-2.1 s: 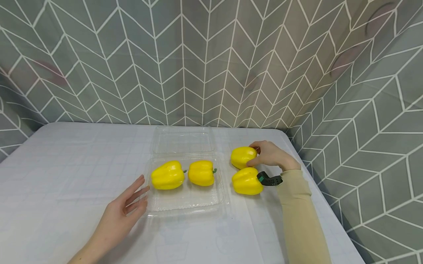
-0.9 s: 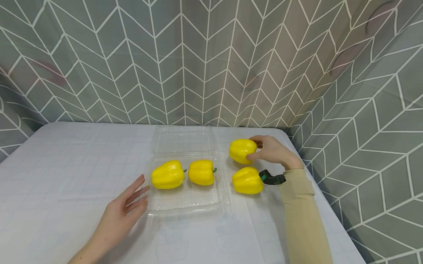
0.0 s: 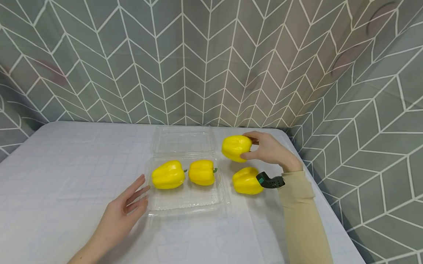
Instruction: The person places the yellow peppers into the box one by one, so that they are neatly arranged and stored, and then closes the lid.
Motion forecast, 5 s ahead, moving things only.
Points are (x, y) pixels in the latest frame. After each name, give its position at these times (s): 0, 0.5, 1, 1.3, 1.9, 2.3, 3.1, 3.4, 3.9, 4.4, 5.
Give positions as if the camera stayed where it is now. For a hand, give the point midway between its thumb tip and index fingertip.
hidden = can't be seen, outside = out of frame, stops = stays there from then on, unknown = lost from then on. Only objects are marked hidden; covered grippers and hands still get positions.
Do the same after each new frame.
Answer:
yellow bell pepper: (237, 148) (229, 149) (219, 153) (215, 156) (197, 169) (183, 180) (172, 194) (171, 194) (171, 194) (168, 195) (168, 195)
right hand: (240, 147) (233, 149) (222, 154) (218, 157) (199, 170) (187, 182) (174, 194) stops

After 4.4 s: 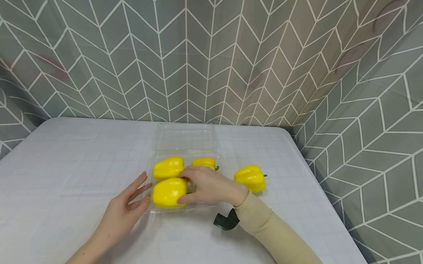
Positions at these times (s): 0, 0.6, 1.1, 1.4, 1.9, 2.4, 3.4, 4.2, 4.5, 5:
right hand: (175, 192) (176, 192) (178, 191) (181, 191) (191, 186) (209, 184) (240, 177) (254, 175) stops

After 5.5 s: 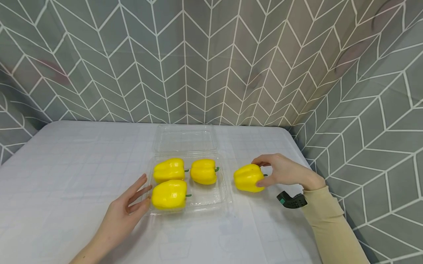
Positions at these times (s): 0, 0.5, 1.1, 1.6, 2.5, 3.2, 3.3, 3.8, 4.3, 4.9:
yellow bell pepper: (249, 178) (249, 173) (246, 171) (241, 169) (233, 170) (223, 172) (221, 173) (216, 177) (207, 186) (206, 187)
right hand: (253, 177) (254, 172) (251, 169) (247, 168) (239, 170) (229, 173) (227, 174) (221, 178) (214, 184) (211, 185)

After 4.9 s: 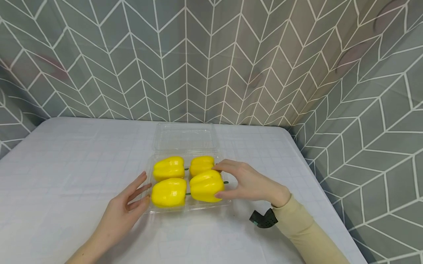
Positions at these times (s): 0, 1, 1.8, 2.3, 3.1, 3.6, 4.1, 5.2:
left hand: (146, 185) (145, 186) (145, 187) (146, 187) (144, 180) (144, 162) (144, 157) (145, 155)
right hand: (212, 184) (209, 189) (209, 190) (210, 190) (215, 173) (219, 159) (220, 157) (221, 156)

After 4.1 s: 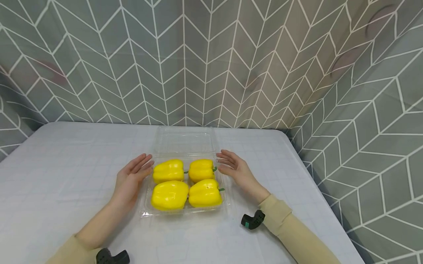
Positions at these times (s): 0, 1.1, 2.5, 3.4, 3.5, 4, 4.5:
left hand: (143, 160) (144, 159) (148, 160) (146, 158) (145, 159) (142, 174) (139, 190)
right hand: (218, 159) (219, 159) (219, 161) (224, 159) (223, 160) (224, 169) (226, 180)

